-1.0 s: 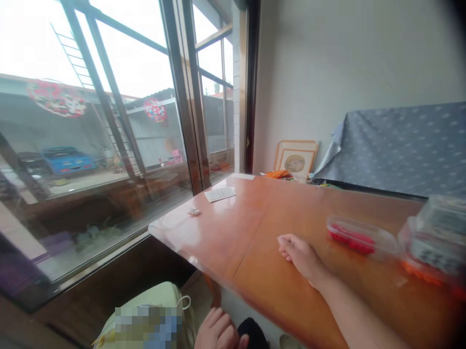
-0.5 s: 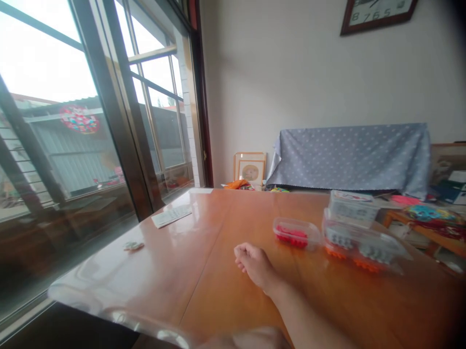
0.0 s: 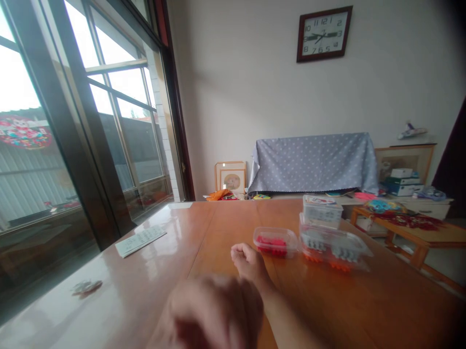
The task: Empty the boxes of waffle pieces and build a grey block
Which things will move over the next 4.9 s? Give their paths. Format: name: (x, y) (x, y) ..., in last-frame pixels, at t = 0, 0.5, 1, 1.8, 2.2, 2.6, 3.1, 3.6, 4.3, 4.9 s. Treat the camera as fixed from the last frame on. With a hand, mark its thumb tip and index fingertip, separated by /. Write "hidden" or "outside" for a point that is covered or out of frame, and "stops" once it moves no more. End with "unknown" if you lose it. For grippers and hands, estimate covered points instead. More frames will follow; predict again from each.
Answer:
clear plastic tub: (275, 245) (275, 240) (268, 243) (246, 251) (243, 252) (241, 252) (242, 255) (241, 255) (242, 242) (242, 226)
clear plastic lid: (275, 237) (275, 233) (268, 236) (248, 243) (243, 242) (241, 242) (242, 241) (249, 229) (257, 221) (262, 216)
red waffle pieces: (272, 245) (260, 240) (256, 244) (239, 254) (244, 253) (244, 253) (243, 255) (243, 256) (239, 240) (249, 251)
right hand: (234, 250)/(232, 254) (262, 249)/(258, 242) (262, 250)/(258, 251) (248, 258)/(245, 262) (266, 251)/(256, 238) (260, 252)/(254, 250) (259, 245)/(256, 242) (263, 242)/(263, 240) (269, 235)/(271, 235) (273, 232)/(275, 232)

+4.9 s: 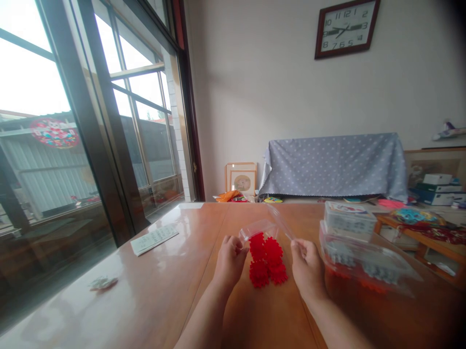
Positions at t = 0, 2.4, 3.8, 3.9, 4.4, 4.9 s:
clear plastic tub: (258, 233) (210, 230) stops
clear plastic lid: (280, 223) (215, 242) stops
red waffle pieces: (266, 260) (266, 270) stops
clear plastic tub: (362, 261) (362, 261) (354, 255) (353, 256) (350, 258) (316, 243)
clear plastic lid: (366, 250) (366, 250) (359, 244) (359, 245) (355, 246) (318, 232)
grey waffle pieces: (359, 262) (359, 262) (341, 253) (340, 253) (342, 255) (308, 243)
left hand: (244, 250)/(242, 252) (205, 239)/(202, 245) (242, 241)/(238, 247) (246, 243)/(241, 249) (248, 247)/(244, 255) (259, 252)/(253, 248)
right hand: (294, 242)/(295, 242) (222, 257)/(222, 244) (356, 267)/(352, 249) (360, 267)/(355, 253) (362, 262)/(355, 254) (324, 253)/(318, 246)

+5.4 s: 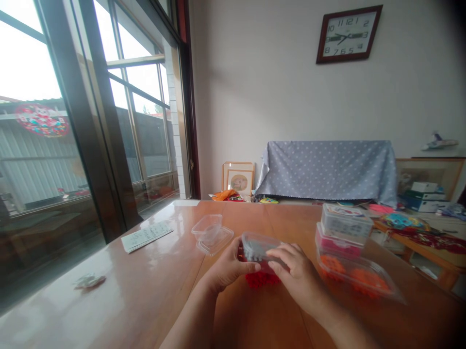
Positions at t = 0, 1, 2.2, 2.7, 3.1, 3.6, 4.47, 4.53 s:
clear plastic tub: (262, 253) (259, 248) (247, 232) (244, 234) (250, 245) (249, 247) (192, 249) (188, 250)
clear plastic lid: (264, 242) (277, 236) (276, 245) (280, 235) (267, 235) (251, 236) (199, 235) (195, 236)
grey waffle pieces: (258, 253) (256, 247) (266, 262) stops
left hand: (261, 268)/(255, 240) (256, 262)/(248, 231) (244, 249)/(242, 222) (246, 247)/(227, 225) (248, 255)/(234, 229) (248, 259)/(239, 232) (199, 257)/(177, 242) (194, 258)/(172, 245)
right hand: (274, 262)/(267, 257) (289, 253)/(285, 248) (286, 259)/(280, 255) (292, 254)/(288, 247) (279, 253)/(273, 243) (270, 258)/(262, 241) (287, 267)/(287, 247) (287, 267)/(287, 247)

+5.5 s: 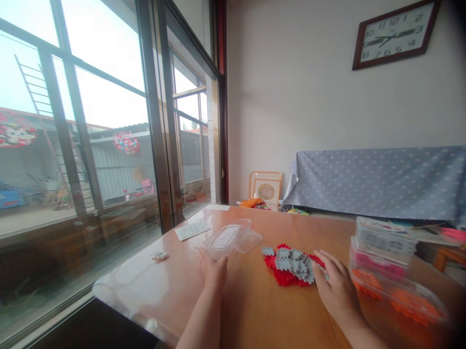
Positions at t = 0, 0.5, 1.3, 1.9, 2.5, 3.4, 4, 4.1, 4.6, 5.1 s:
red waffle pieces: (285, 276) (285, 276) (285, 276) (285, 276) (285, 266) (275, 253) stops
grey waffle pieces: (294, 265) (294, 265) (294, 265) (294, 261) (287, 257) (298, 258) stops
clear plastic tub: (397, 300) (397, 300) (397, 300) (397, 300) (397, 300) (408, 298) (375, 286) (354, 279) (314, 269) (304, 267)
clear plastic lid: (400, 289) (400, 289) (400, 289) (400, 289) (400, 289) (410, 287) (375, 276) (354, 268) (315, 259) (305, 257)
orange waffle pieces: (394, 298) (394, 298) (394, 298) (394, 298) (394, 298) (421, 301) (391, 291) (353, 277) (303, 268) (302, 263)
left hand: (224, 256)/(201, 244) (226, 256)/(207, 240) (257, 250)/(258, 250) (273, 249)/(270, 241) (271, 260)/(271, 256) (285, 260)/(286, 262) (287, 263)/(290, 262) (292, 270)/(294, 256) (301, 286)/(288, 239) (296, 280)/(283, 238)
right hand: (315, 266)/(314, 253) (314, 267)/(312, 255) (318, 261)/(314, 252) (314, 263)/(310, 254) (307, 275)/(302, 271) (361, 278)/(354, 267) (344, 276)/(338, 272) (333, 272)/(325, 267) (306, 274)/(296, 268) (313, 276)/(308, 272)

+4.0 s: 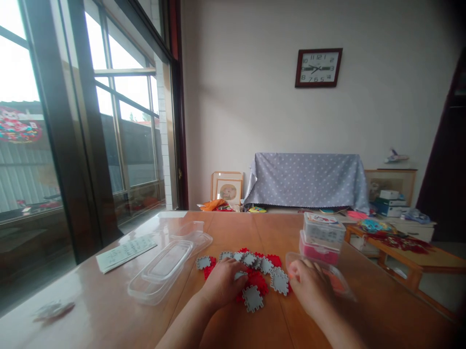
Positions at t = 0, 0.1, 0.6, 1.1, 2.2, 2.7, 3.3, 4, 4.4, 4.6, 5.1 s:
clear plastic tub: (320, 277) (305, 275) (272, 275) (264, 274) (266, 273) (244, 251) (249, 254) (221, 234) (237, 244) (245, 256) (250, 254)
clear plastic lid: (320, 269) (305, 265) (273, 265) (264, 264) (272, 249) (279, 244) (270, 253) (256, 260) (274, 241) (263, 247) (251, 245)
orange waffle pieces: (332, 280) (305, 275) (262, 278) (262, 273) (267, 271) (245, 249) (267, 281) (258, 291) stops
left hand: (246, 279)/(249, 276) (251, 287)/(253, 267) (261, 304)/(247, 248) (255, 300)/(242, 247) (255, 293)/(241, 247) (237, 265)/(232, 236) (233, 272)/(252, 245) (218, 251)/(207, 226) (234, 259)/(220, 234) (243, 270)/(233, 242) (246, 271)/(237, 242)
right hand: (299, 277)/(293, 274) (290, 276)/(282, 273) (265, 288)/(256, 283) (272, 287)/(268, 284) (286, 262)/(282, 253) (292, 258)/(290, 252) (283, 265)/(278, 260) (273, 272)/(266, 267) (288, 262)/(284, 254) (282, 265)/(276, 255) (274, 272)/(268, 252)

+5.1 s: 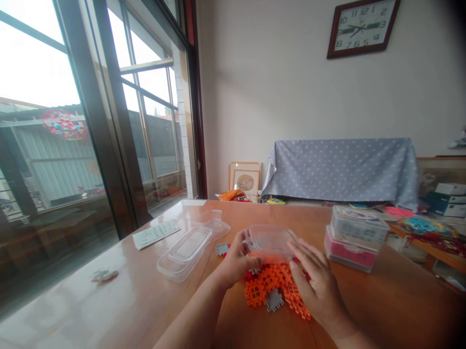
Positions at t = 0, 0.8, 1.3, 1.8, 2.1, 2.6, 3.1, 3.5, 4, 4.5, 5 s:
clear plastic tub: (269, 245) (204, 229) (187, 238) stops
clear plastic lid: (271, 237) (205, 222) (188, 231) stops
orange waffle pieces: (277, 286) (277, 286) (277, 286) (277, 286) (277, 286) (274, 278) (284, 279) (281, 282) (286, 282) stops
clear box with picture label: (359, 228) (359, 228) (359, 228) (359, 228) (359, 228) (359, 228) (359, 228) (359, 228) (359, 228) (359, 228) (350, 220)
left hand: (265, 262)/(255, 232) (207, 238)/(187, 227) (190, 247)/(162, 241) (191, 246)/(157, 240) (192, 245)/(158, 237) (253, 265)/(255, 243) (256, 272)/(260, 265) (268, 268)/(265, 261) (259, 258)/(255, 256) (262, 257)/(259, 255) (255, 256)/(247, 246)
right hand: (296, 266)/(289, 245) (299, 263)/(299, 243) (300, 262)/(299, 244) (297, 260)/(295, 248) (283, 271)/(283, 252) (295, 279)/(284, 256) (303, 265)/(297, 249) (296, 258)/(293, 250) (315, 248)/(314, 241) unknown

